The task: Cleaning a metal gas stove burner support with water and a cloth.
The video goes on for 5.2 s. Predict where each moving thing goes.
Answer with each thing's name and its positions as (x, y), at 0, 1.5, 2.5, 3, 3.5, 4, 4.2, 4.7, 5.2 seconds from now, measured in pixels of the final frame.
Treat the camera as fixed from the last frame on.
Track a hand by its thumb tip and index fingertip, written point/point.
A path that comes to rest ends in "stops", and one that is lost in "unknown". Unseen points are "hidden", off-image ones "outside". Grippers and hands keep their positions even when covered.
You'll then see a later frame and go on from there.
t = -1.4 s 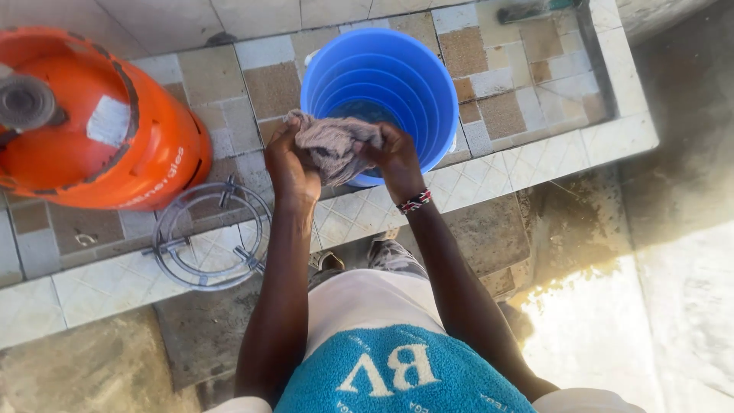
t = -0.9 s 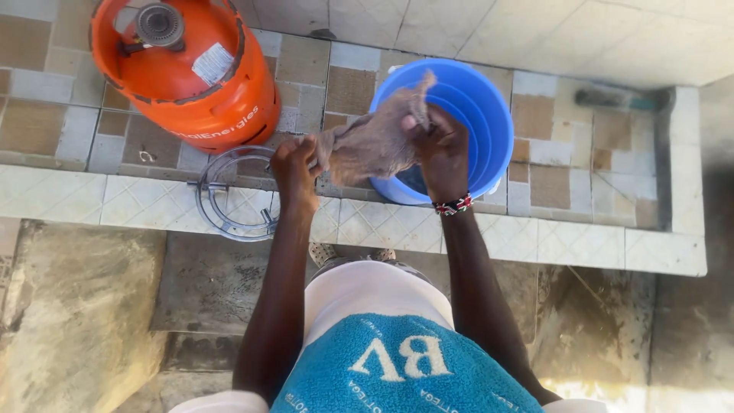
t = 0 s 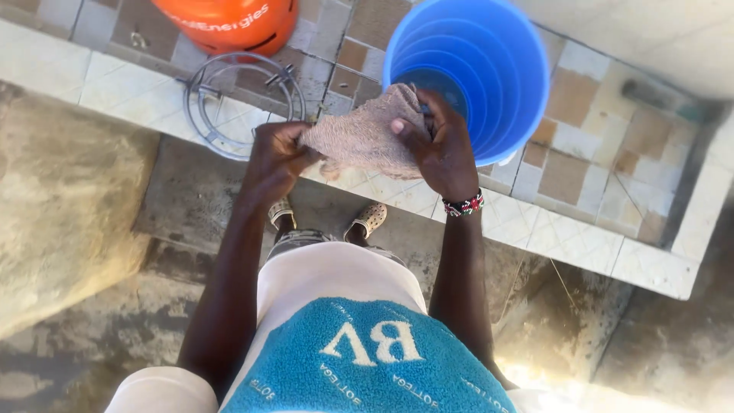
pinkish-brown cloth: (367, 138) (311, 127) (354, 132) (380, 174) (352, 173) (341, 144) (347, 148) (358, 152) (358, 146)
left hand: (327, 156)/(333, 147) (247, 96)/(249, 92) (364, 147)/(351, 126) (364, 167)/(372, 158) (315, 159)/(297, 136) (328, 167)/(312, 155) stops
right hand: (396, 121)/(407, 90) (367, 153)/(380, 133) (378, 135)/(367, 128) (406, 162)/(387, 156) (375, 152)/(364, 152) (338, 126)/(355, 132) (342, 129)/(360, 127) (347, 133)/(361, 127) (352, 132)/(364, 130)

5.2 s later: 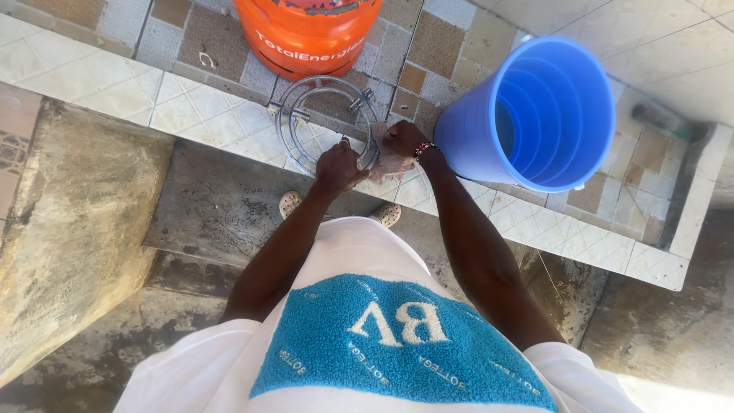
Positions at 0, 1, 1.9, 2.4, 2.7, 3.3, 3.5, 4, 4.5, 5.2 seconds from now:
pinkish-brown cloth: (389, 156) (380, 127) (407, 113) (394, 116) (398, 119) (393, 116) (379, 137) (388, 191) (371, 176) (380, 168)
metal ring burner support: (327, 125) (356, 127) (389, 105) (407, 113) (411, 119) (424, 135) (417, 122) (417, 122) (445, 92) (473, 70)
left hand: (368, 175)/(354, 161) (372, 186)/(357, 164) (381, 181)/(376, 164) (387, 178)/(380, 167) (382, 174)/(375, 165) (368, 130)/(373, 139) (382, 90)/(389, 100) (393, 141)/(386, 143) (376, 81)/(382, 86) (333, 89)/(361, 88)
right hand: (384, 142)/(394, 141) (387, 113)/(401, 117) (398, 114)/(404, 126) (400, 83)/(392, 106) (387, 121)/(408, 123) (381, 134)/(402, 120) (370, 156)/(385, 131) (384, 182)/(385, 182) (378, 186)/(382, 176) (383, 175)/(382, 160)

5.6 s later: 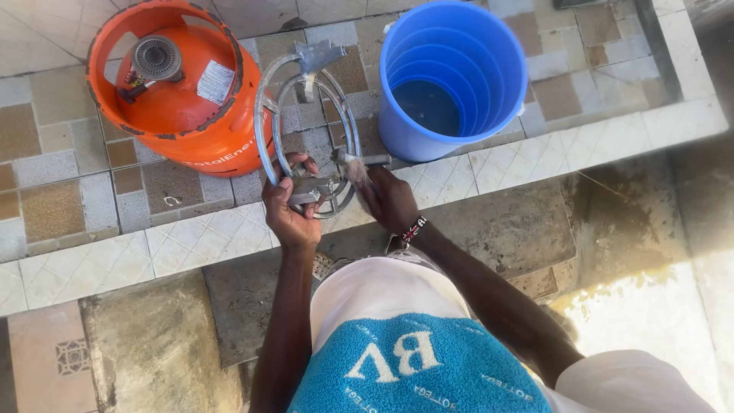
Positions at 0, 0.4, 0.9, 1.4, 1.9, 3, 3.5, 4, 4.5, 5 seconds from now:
pinkish-brown cloth: (359, 178) (333, 190) (334, 208) (321, 187) (338, 222) (379, 159) (399, 128) (301, 183) (306, 206) (291, 187)
metal ring burner support: (307, 132) (310, 127) (309, 132) (296, 140) (293, 164) (335, 170) (326, 184) (319, 149) (315, 152) (303, 139)
left hand: (285, 181)/(303, 158) (274, 176)/(295, 155) (267, 181)/(288, 154) (250, 187)/(274, 161) (289, 210)/(292, 184) (262, 209)/(227, 201) (257, 160)/(278, 175) (244, 142)/(268, 151) (246, 155)/(274, 158) (210, 147)/(247, 149)
right hand: (356, 191)/(357, 180) (336, 190)/(331, 178) (333, 199)/(325, 178) (335, 198)/(324, 181) (344, 209)/(326, 192) (380, 145)/(371, 145) (389, 129)/(390, 125) (304, 180)/(306, 172) (286, 172)/(286, 189) (287, 181)/(288, 172)

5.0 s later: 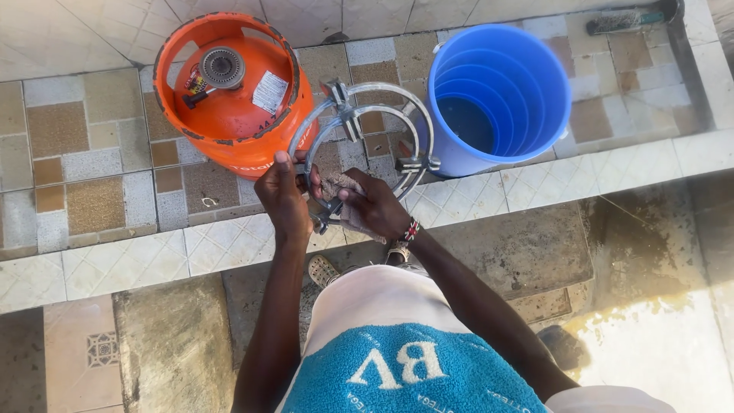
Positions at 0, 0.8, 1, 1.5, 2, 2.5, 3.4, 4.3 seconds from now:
pinkish-brown cloth: (342, 195) (413, 187) (366, 205) (372, 202) (360, 214) (362, 209) (365, 214) (397, 206)
metal ring burner support: (361, 151) (359, 140) (358, 135) (350, 135) (348, 130) (361, 125) (362, 124) (360, 155)
left hand: (279, 156)/(308, 158) (286, 141)/(313, 145) (287, 133)/(316, 143) (285, 129)/(313, 137) (268, 132)/(299, 137) (278, 128)/(307, 132) (322, 124)/(337, 148) (356, 130)/(364, 132)
right hand: (341, 190)/(339, 181) (404, 199)/(419, 174) (393, 197)/(387, 186) (372, 219)/(372, 195) (367, 234)/(361, 203) (375, 218)/(361, 197) (367, 218)/(357, 195) (392, 209)/(399, 191)

